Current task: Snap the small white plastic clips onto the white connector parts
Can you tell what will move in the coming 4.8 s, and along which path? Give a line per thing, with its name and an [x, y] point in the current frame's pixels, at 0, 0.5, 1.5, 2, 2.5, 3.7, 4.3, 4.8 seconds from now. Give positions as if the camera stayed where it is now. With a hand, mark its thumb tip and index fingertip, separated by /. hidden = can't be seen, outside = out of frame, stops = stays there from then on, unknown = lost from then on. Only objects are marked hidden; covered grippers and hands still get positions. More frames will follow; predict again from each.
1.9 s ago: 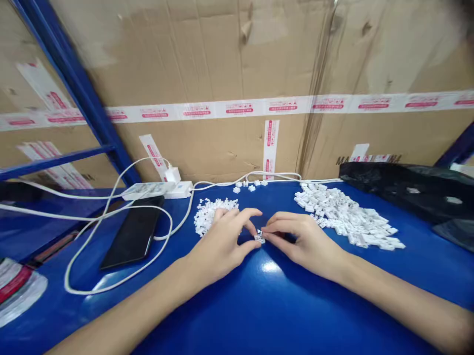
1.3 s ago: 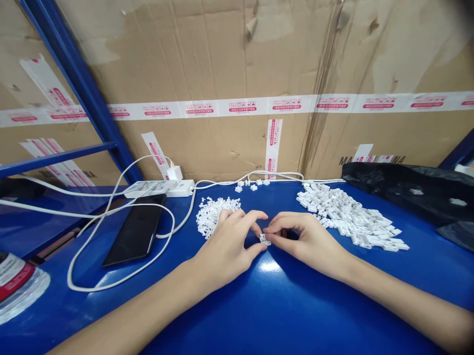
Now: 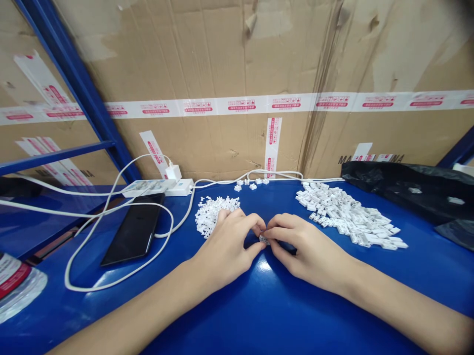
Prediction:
small white plastic clip: hidden hidden hidden hidden [262, 224] [261, 236] hidden hidden
left hand: [261, 242]/[266, 236] [261, 241]/[266, 229] [245, 220]/[246, 215] [247, 227]/[246, 226] [267, 227]/[263, 225] [260, 243]/[269, 229] stops
right hand: [272, 240]/[265, 249] [274, 242]/[264, 245] [273, 235]/[262, 234] [272, 234]/[262, 233] [271, 229]/[262, 230] [272, 240]/[261, 249] [281, 239]/[267, 232] [279, 244]/[268, 246]

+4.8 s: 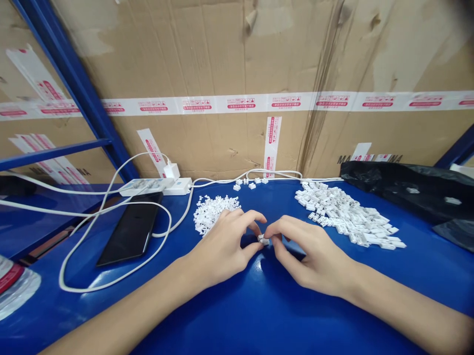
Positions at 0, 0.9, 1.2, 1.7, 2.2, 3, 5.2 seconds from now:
white plastic connector: [264, 240] [269, 235] [228, 183] [228, 183] [228, 183] [228, 183] hidden
left hand: [261, 244]/[268, 227] [255, 226]/[264, 214] [246, 219]/[259, 211] [244, 225]/[249, 216] [249, 224]/[251, 225] [254, 227]/[259, 234] [260, 226]/[253, 230]
right hand: [279, 244]/[268, 246] [278, 234]/[274, 232] [283, 230]/[269, 201] [296, 210]/[293, 206] [279, 219]/[277, 222] [273, 232]/[266, 238] unknown

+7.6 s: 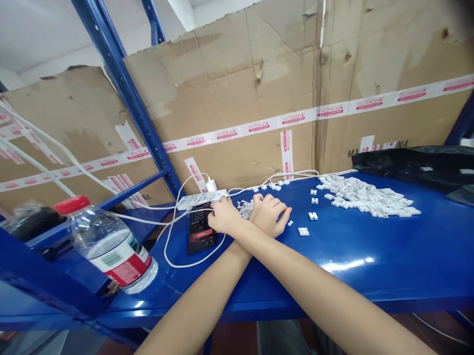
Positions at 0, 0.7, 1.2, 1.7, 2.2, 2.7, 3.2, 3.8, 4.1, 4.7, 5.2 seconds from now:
white charging cable: [201, 210] [191, 248] [195, 231] stops
left hand: [290, 209]/[285, 216] [301, 212]/[295, 220] [297, 212]/[291, 221] stops
right hand: [211, 214]/[212, 212] [197, 249]/[196, 251] [205, 215]/[207, 225] [215, 211]/[208, 206] [213, 217]/[202, 211] [211, 220]/[202, 215] [211, 221]/[203, 216] [210, 222]/[202, 214] [208, 223]/[200, 217] [213, 218]/[206, 219] [214, 220]/[208, 221]

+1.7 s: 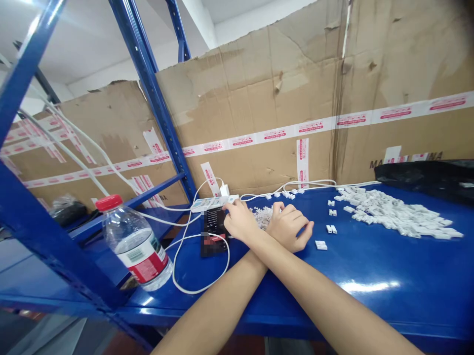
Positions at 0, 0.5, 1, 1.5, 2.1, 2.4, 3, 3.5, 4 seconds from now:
right hand: [230, 215]/[223, 210] [227, 221]/[217, 215] [225, 224]/[216, 219] [225, 225]/[217, 219] [224, 226]/[216, 218] [222, 227]/[214, 220] [227, 222]/[220, 223] stops

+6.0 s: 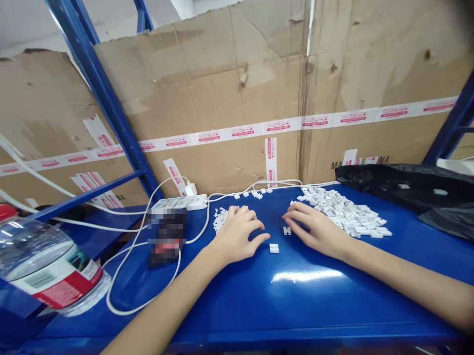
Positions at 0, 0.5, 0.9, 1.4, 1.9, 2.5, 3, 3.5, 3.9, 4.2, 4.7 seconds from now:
small white plastic clip: hidden hidden [275, 227] [277, 232] [276, 234] [276, 237] [277, 237] [276, 242] stops
left hand: [269, 236]/[264, 233] [270, 231]/[268, 234] [276, 230]/[277, 232] [277, 234]/[280, 233] [279, 236]/[277, 234] [275, 237]/[277, 240] [275, 239]/[276, 242] [273, 243]/[275, 246] stops
right hand: [289, 222]/[283, 222] [283, 241]/[274, 240] [282, 228]/[274, 232] [280, 232]/[278, 239] [279, 234]/[280, 242] [280, 236]/[282, 245] [279, 238]/[279, 243] [279, 242]/[282, 249] stops

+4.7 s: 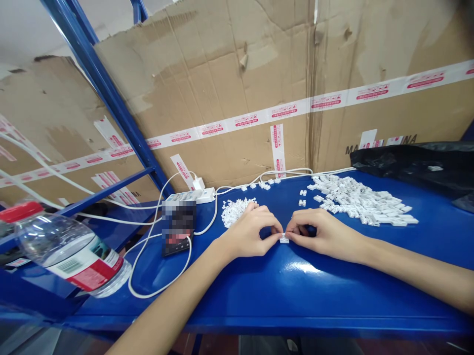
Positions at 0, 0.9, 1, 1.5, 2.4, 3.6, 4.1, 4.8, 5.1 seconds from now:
white plastic connector: [284, 240] [285, 236] [285, 235] [284, 235] [285, 235] [284, 236] [285, 235] [287, 230] [287, 231]
left hand: [280, 236]/[281, 239] [282, 234]/[285, 232] [284, 235]/[286, 227] [294, 249]/[285, 233] [292, 246]/[285, 234] [293, 247]/[283, 237] [294, 247]/[283, 238] [257, 211]/[259, 211] [265, 219]/[265, 217]

